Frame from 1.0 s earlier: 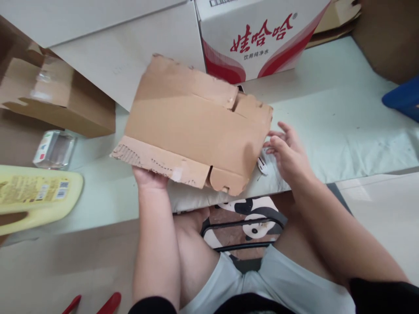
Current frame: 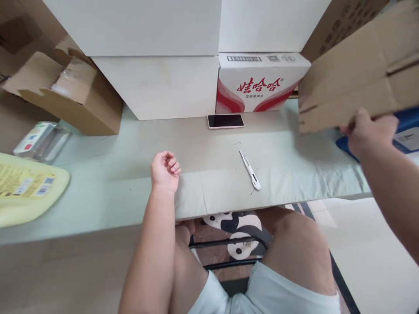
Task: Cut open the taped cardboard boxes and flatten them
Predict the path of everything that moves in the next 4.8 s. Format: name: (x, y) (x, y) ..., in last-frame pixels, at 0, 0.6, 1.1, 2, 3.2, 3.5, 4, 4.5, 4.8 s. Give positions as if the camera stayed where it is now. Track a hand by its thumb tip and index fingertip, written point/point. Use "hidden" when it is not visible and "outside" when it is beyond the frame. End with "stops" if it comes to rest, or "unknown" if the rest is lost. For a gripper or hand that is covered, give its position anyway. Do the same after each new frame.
small brown cardboard box: (75, 96) (75, 96) (75, 96) (192, 180) (194, 159) (201, 131) (216, 153) (190, 176) (191, 174)
left hand: (168, 153)/(170, 157) (146, 156)/(147, 162) (110, 167)/(108, 172) (72, 172)/(92, 162) (155, 151)/(159, 145) (166, 147)/(178, 151) (180, 150)/(176, 146) (173, 153)/(169, 147) (173, 153)/(170, 147)

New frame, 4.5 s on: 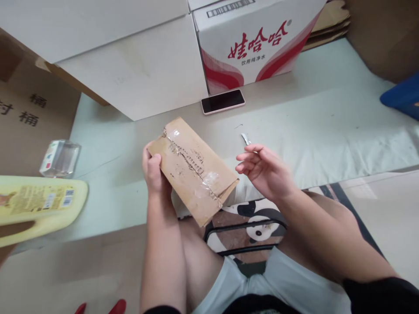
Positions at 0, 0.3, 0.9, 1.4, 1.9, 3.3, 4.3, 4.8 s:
small brown cardboard box: (193, 170) (194, 168) (193, 170) (193, 169) (197, 166) (210, 159) (183, 172) (192, 164)
white utility knife: (247, 141) (247, 141) (250, 154) (245, 160) (258, 134) (281, 195) (242, 151) (242, 151)
left hand: (159, 154)/(157, 146) (159, 154)/(157, 147) (159, 153)/(154, 147) (159, 153)/(153, 147) (166, 157)/(164, 147) (177, 154)/(172, 147) (138, 159)/(143, 151) (151, 156)/(150, 151)
right hand: (257, 150)/(246, 151) (267, 143)/(255, 144) (251, 166)/(249, 148) (239, 164)/(243, 167) (267, 150)/(261, 140) (263, 192)/(272, 199) (232, 196)/(218, 189) (234, 203)/(218, 180)

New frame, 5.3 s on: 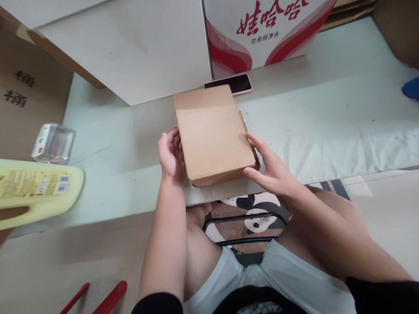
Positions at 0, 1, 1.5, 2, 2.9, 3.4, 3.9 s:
small brown cardboard box: (214, 135) (219, 128) (220, 131) (198, 130) (416, 93) outside hidden
left hand: (161, 130)/(180, 132) (158, 133)/(174, 135) (167, 130)/(167, 134) (129, 132)/(153, 124) (138, 139)/(143, 140) (134, 131)/(141, 137) (115, 145)/(121, 149)
right hand: (242, 171)/(243, 133) (249, 157)/(269, 121) (269, 142)/(267, 131) (269, 137)/(278, 122) outside/(371, 166) (354, 37)/(353, 54) (221, 147)/(220, 141)

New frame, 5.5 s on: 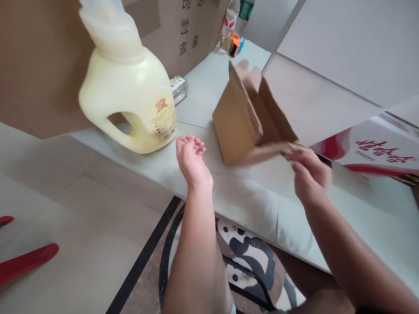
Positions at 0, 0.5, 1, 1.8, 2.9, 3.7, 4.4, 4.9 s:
small brown cardboard box: hidden (330, 210) (324, 199) (320, 207) (321, 156) (335, 184) (323, 165) (315, 178)
left hand: (193, 136)/(193, 139) (334, 169)/(330, 169) (345, 170)/(320, 172) (315, 173)/(320, 173) (304, 161)/(297, 161) (318, 196)/(304, 204) (308, 172)/(312, 178) (328, 175)/(315, 171)

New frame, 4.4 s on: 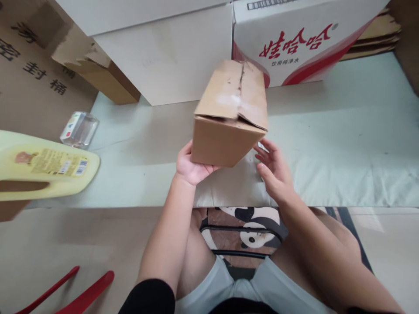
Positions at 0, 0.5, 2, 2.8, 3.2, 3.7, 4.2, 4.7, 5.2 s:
small brown cardboard box: (230, 113) (227, 133) (230, 136) (235, 138) (236, 139) (235, 139) (236, 137) (239, 138) (240, 138)
white utility knife: (266, 142) (266, 142) (266, 142) (272, 150) (286, 147) (328, 175) (298, 189) (318, 190) (344, 189)
left hand: (196, 137)/(211, 138) (200, 133)/(210, 130) (207, 150)/(218, 139) (220, 165)/(227, 148) (231, 180)/(241, 158) (229, 179)/(242, 164) (227, 180)/(241, 162) stops
right hand: (257, 164)/(261, 139) (261, 166)/(262, 140) (249, 169)/(241, 154) (272, 162)/(262, 146) (279, 152)/(276, 139) (337, 169)/(294, 164) (271, 177)/(255, 177) (286, 176)/(264, 178) (298, 173)/(270, 180)

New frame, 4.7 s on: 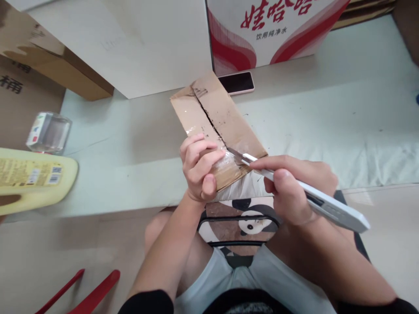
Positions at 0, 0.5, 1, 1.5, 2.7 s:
small brown cardboard box: (219, 127) (219, 128) (215, 126) (193, 107) (193, 119)
white utility knife: (302, 190) (328, 187) hidden (265, 144) (260, 129)
left hand: (209, 176)/(226, 155) (209, 177)/(223, 153) (214, 176)/(184, 138) (162, 140)/(151, 133) (141, 136)/(158, 126)
right hand: (271, 169)/(249, 172) (283, 164)/(254, 174) (325, 214)/(274, 198) (253, 155)/(261, 130) (221, 155)/(219, 135)

